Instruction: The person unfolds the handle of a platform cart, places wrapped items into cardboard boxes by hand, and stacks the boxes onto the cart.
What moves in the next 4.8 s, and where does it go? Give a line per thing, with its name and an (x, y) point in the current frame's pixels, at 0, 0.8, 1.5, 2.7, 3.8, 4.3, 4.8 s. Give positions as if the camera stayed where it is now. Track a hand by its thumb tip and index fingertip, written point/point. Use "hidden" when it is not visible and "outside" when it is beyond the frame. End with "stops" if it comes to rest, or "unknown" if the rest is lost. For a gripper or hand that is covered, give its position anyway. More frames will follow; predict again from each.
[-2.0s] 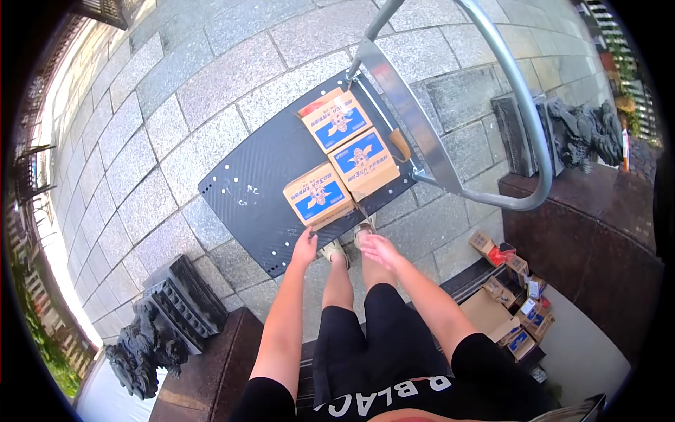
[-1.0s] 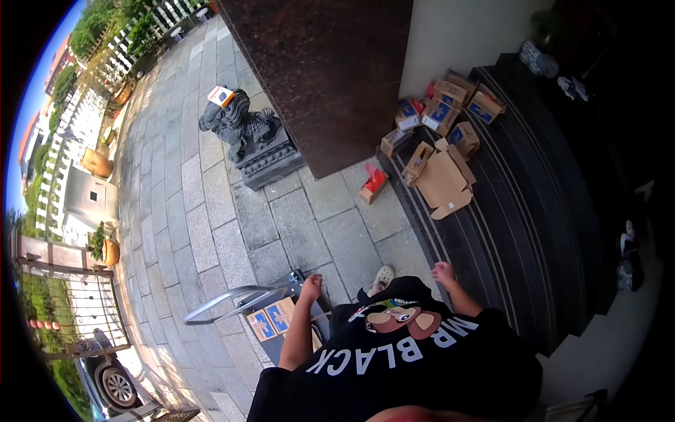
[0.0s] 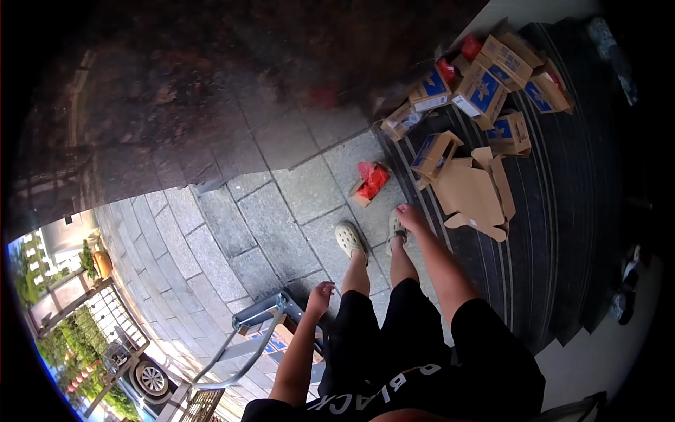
cardboard box with blue print: (368, 187) (375, 203) (401, 305) outside outside outside outside
red plastic wrapping: (371, 178) (381, 192) (395, 330) outside outside outside outside
left hand: (329, 284)/(333, 284) (363, 284)/(361, 283) (381, 342)/(375, 333) outside outside outside outside
right hand: (396, 206)/(400, 209) (388, 203)/(390, 209) (427, 330)/(441, 323) outside outside outside outside

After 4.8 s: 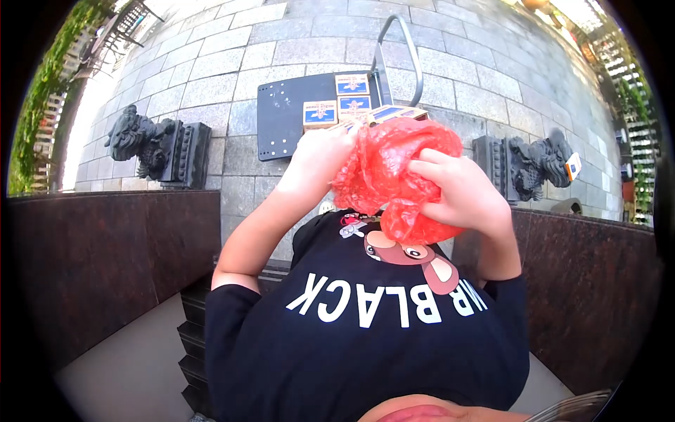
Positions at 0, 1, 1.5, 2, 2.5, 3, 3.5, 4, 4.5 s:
cardboard box with blue print: (385, 118) (250, 38) (258, 19) (240, 22) (257, 26) (302, 53) (304, 67) (304, 64) (302, 61)
red plastic wrapping: (399, 177) (289, 93) (279, 66) (271, 62) (263, 57) hidden hidden hidden hidden
left hand: (353, 145)/(358, 128) (268, 84)/(263, 87) (268, 74)/(273, 79) (251, 65)/(253, 74) (255, 72)/(262, 77) (284, 73)/(282, 75) (308, 119)/(302, 134) (311, 124)/(308, 133) (310, 125)/(308, 134)
right hand: (427, 204)/(418, 176) (285, 70)/(295, 60) (286, 61)/(283, 58) (271, 68)/(269, 57) (271, 84)/(295, 50) (314, 68)/(331, 68) (321, 84)/(323, 78) (310, 90)/(304, 83) (296, 80)/(290, 77)

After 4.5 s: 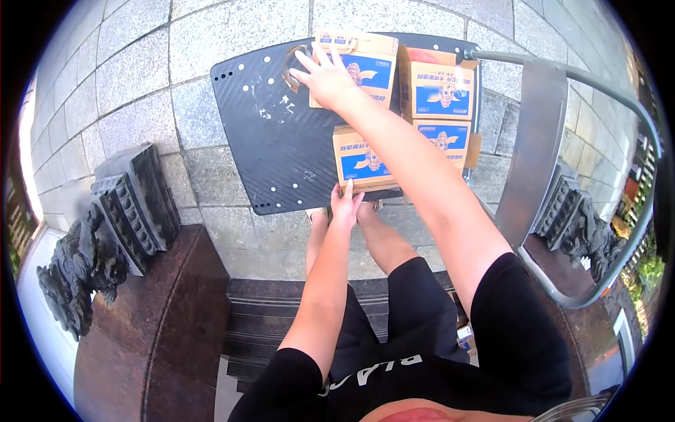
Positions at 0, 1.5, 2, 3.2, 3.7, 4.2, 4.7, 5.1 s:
cardboard box with blue print: (356, 72) (369, 80) stops
cardboard box with blue print and white label: hidden (393, 370) (393, 370) (393, 370) (395, 374) (443, 382) (499, 401) outside
white bubble wrap: hidden hidden hidden hidden hidden hidden (508, 421) outside
left hand: (351, 181)/(341, 181) (306, 349)/(310, 338) (452, 335)/(449, 333) (495, 360)/(492, 357) (477, 365)/(475, 362) (472, 383)/(471, 378) outside outside
right hand: (313, 84)/(295, 69) (363, 374)/(365, 367) (369, 379)/(367, 372) (393, 388)/(383, 393) (396, 381)/(389, 385) (436, 400)/(433, 395) outside/(490, 421) outside

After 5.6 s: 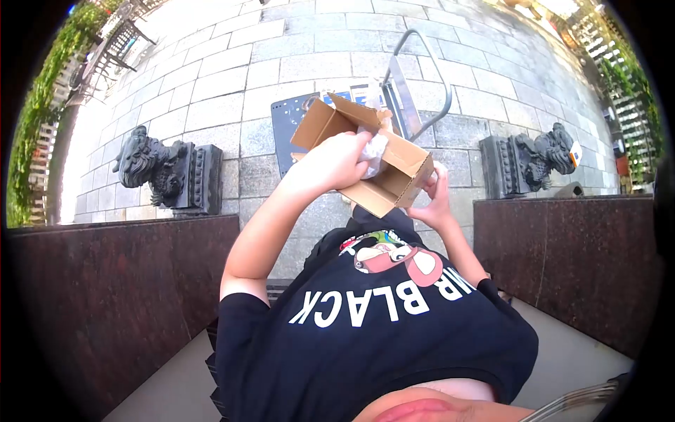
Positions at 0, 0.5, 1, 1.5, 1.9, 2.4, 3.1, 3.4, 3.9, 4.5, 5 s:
cardboard box with blue print and white label: (364, 156) (315, 121) (289, 123) (298, 124) (304, 133) (306, 129) (312, 132) stops
white bubble wrap: (370, 153) (296, 116) (283, 128) (290, 131) hidden hidden hidden hidden hidden hidden hidden
left hand: (366, 162)/(366, 139) (278, 115)/(274, 118) (267, 129)/(266, 127) (280, 130)/(279, 125) (289, 146)/(286, 137) (297, 131)/(290, 126) (285, 169)/(286, 172) (297, 138)/(298, 143) (384, 191)/(381, 197) (415, 230)/(404, 238) (438, 208)/(430, 216)
right hand: (407, 205)/(429, 163) (359, 123)/(356, 92) (341, 127)/(343, 119) (311, 117)/(318, 123) (316, 132)/(321, 131) (321, 135)/(324, 135) (385, 207)/(385, 210) (360, 277)/(356, 281) (355, 314)/(353, 314) (411, 353)/(412, 352) (451, 344)/(449, 342)

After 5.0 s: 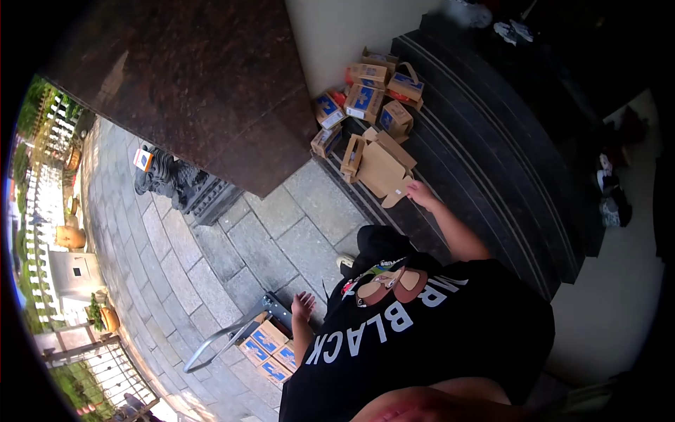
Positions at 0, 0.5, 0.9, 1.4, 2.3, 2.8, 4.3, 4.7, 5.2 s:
open cardboard box with blue print: (405, 90) (405, 90) (405, 90) (407, 86) (338, 111) (262, 251) (297, 418) outside (317, 421)
red plastic bag bundle: hidden (398, 96) (398, 96) (384, 102) (340, 124) (270, 257) (297, 407) outside outside
left hand: (295, 293)/(305, 290) (285, 248)/(292, 251) (277, 185)/(281, 193) (267, 227)/(269, 233) (316, 138)/(307, 123) (267, 281)/(253, 279) outside outside outside
right hand: (405, 188)/(403, 188) (403, 106)/(401, 110) (406, 89)/(405, 92) (409, 84)/(405, 85) (357, 107)/(345, 110) (276, 257)/(259, 243) (278, 412)/(283, 415) outside (313, 416)/(314, 414)

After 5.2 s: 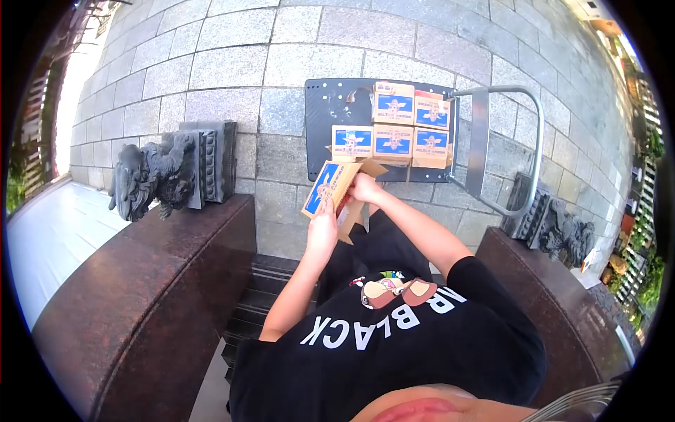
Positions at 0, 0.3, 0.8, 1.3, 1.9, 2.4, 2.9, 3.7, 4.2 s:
open cardboard box with blue print: (337, 193) (336, 157) (346, 118) (344, 101) (354, 105) stops
red plastic bag bundle: (341, 176) (334, 155) (347, 97) (339, 84) (359, 92) (361, 93) (361, 93) hidden hidden
left hand: (333, 210)/(329, 199) (311, 165)/(309, 169) (300, 85)/(316, 90) (338, 97)/(318, 83) (346, 98)/(332, 89) (328, 136)/(324, 136) (296, 229)/(297, 233) (325, 213)/(323, 214) (384, 286)/(381, 284)
right hand: (346, 189)/(345, 186) (368, 162)/(372, 145) (368, 107)/(369, 99) (379, 92)/(378, 90) (447, 143)/(449, 141) (441, 172)/(441, 175) (420, 237)/(416, 239) (359, 333)/(357, 329) (314, 343)/(310, 339)

